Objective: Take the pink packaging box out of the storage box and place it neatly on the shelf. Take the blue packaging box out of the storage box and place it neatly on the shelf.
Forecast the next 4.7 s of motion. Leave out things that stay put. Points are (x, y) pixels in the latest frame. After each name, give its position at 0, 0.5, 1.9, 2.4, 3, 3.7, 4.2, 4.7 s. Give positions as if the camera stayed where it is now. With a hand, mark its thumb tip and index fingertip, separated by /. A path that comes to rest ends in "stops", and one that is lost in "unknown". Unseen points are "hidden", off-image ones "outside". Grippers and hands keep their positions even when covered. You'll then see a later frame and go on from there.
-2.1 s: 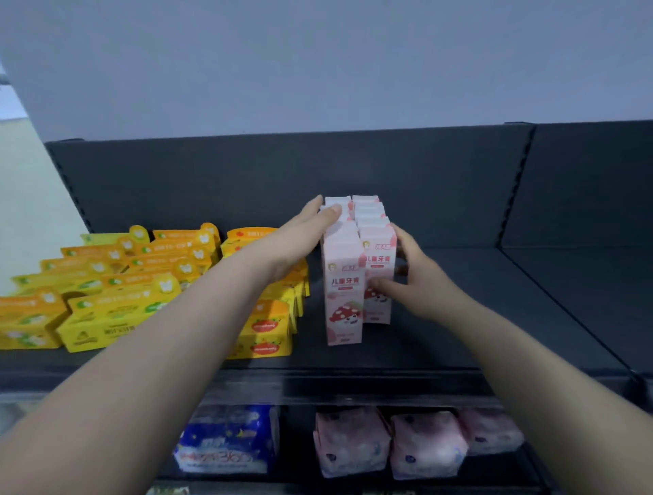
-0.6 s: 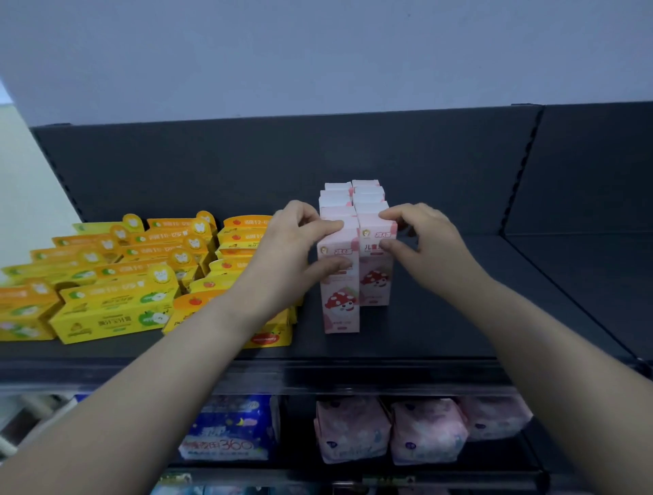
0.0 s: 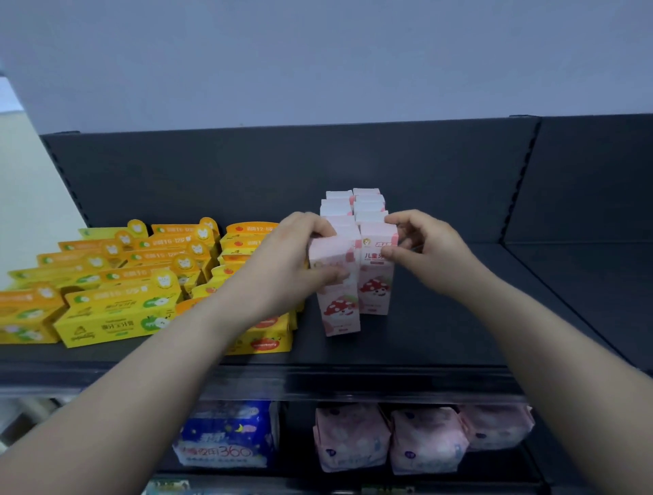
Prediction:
pink children's toothpaste box: (337, 286) (265, 146) (349, 188) stops
left hand: (345, 267)/(333, 236) (260, 103)/(245, 91) (330, 183)/(322, 181) (351, 274)/(327, 201) (581, 373)/(579, 294) unknown
right hand: (383, 247)/(384, 220) (373, 193)/(369, 172) (391, 193)/(372, 207) (368, 264)/(372, 227) (599, 361)/(635, 292) unknown

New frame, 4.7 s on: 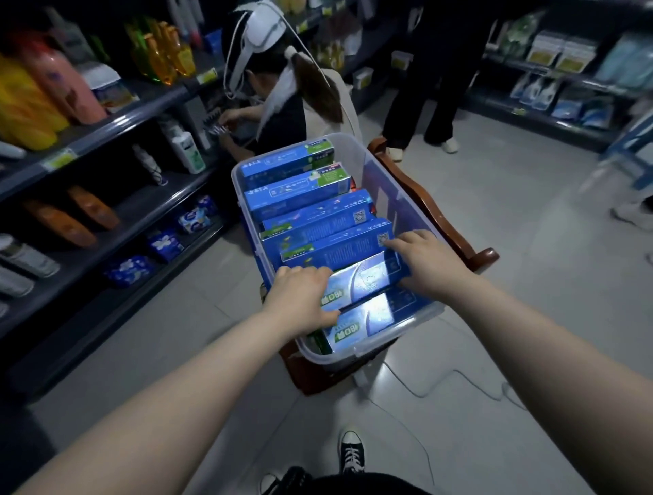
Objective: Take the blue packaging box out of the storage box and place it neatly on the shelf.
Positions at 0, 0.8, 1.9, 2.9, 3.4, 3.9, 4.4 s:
blue toothpaste box with silver end: (357, 283) (256, 225) outside hidden hidden hidden hidden
blue toothpaste box with green end: (339, 248) (330, 255) outside hidden hidden hidden hidden
left hand: (341, 311)/(327, 284) (239, 248)/(216, 240) outside unknown
right hand: (393, 280)/(381, 234) (344, 264)/(332, 227) outside unknown

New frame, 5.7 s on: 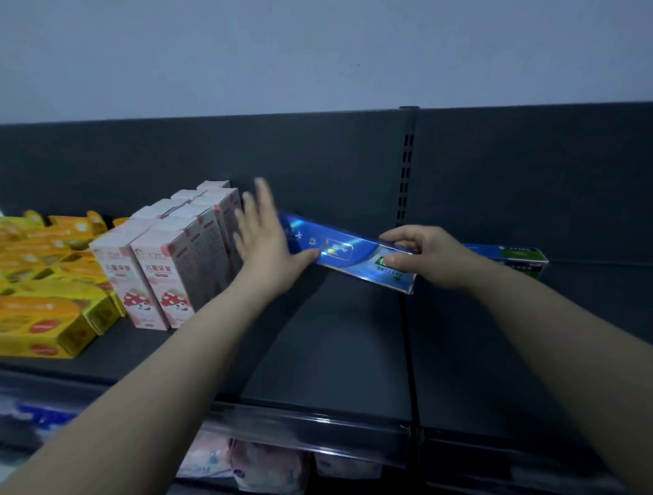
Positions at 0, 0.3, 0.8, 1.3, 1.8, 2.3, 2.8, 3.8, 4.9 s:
blue toothpaste box with silver end: (347, 253) (332, 274) (338, 250) (326, 254) stops
blue toothpaste box with green end: (495, 259) (495, 259) (465, 261) (482, 263) (493, 283) (489, 267) (475, 257) hidden hidden
left hand: (320, 248)/(264, 181) (332, 274)/(330, 247) (348, 259)/(350, 222) (431, 264)/(437, 235) (437, 287)/(433, 258) (435, 283)/(439, 244) (447, 268)/(452, 225) unknown
right hand: (382, 262)/(377, 242) (378, 262)/(377, 232) (502, 274)/(510, 241) (540, 273)/(535, 249) (556, 293)/(549, 275) (546, 264)/(539, 265) (533, 268)/(548, 228) unknown

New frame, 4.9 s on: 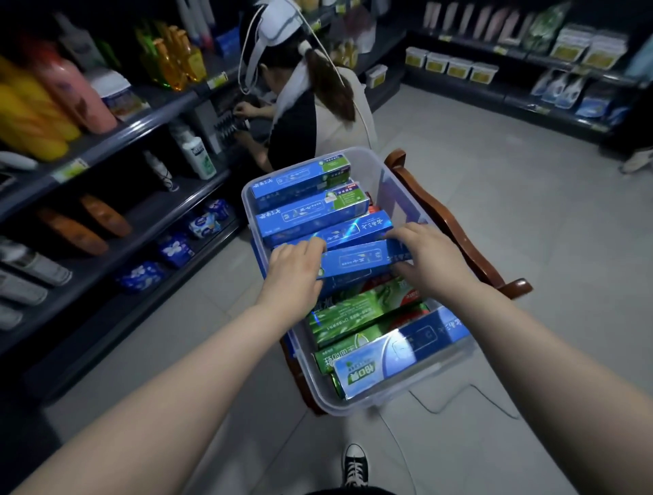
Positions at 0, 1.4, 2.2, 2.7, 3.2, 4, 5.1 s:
blue toothpaste box with green end: (354, 262) (229, 237) hidden hidden hidden hidden hidden
blue toothpaste box with silver end: (350, 231) (332, 252) outside hidden hidden hidden hidden
left hand: (322, 277)/(322, 252) (219, 242)/(249, 256) outside unknown
right hand: (395, 260)/(384, 230) (358, 252)/(351, 233) outside unknown

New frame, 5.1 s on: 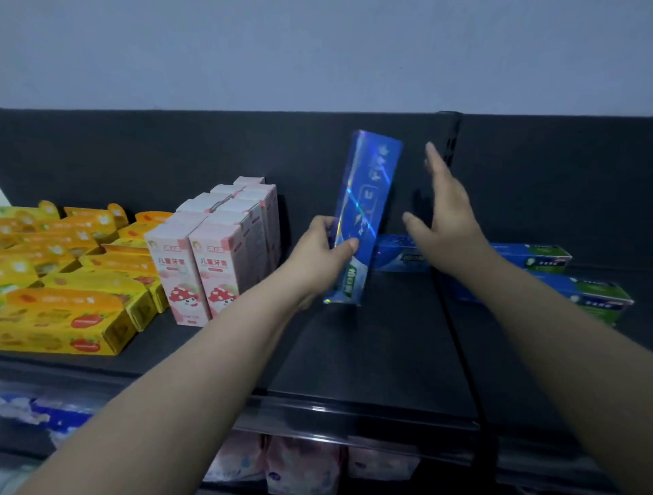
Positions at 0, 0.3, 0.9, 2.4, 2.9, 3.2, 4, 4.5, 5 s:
blue toothpaste box with silver end: (364, 216) (345, 227) (355, 269) stops
left hand: (356, 238)/(346, 227) (337, 237)/(306, 201) (464, 317)/(459, 257) unknown
right hand: (401, 220)/(418, 156) (375, 249)/(369, 230) (498, 302)/(500, 254) unknown

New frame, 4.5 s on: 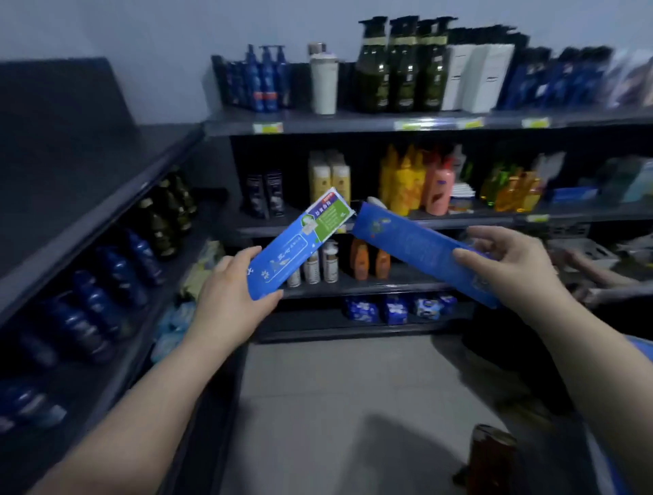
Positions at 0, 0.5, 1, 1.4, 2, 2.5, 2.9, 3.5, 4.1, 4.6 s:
blue toothpaste box with green end: (300, 243) outside outside outside outside outside outside outside hidden hidden
blue toothpaste box with silver end: (426, 254) (131, 210) outside outside outside hidden hidden outside hidden hidden
left hand: (280, 292)/(262, 247) outside outside outside unknown
right hand: (455, 250)/(464, 228) (143, 205)/(152, 185) outside outside outside unknown

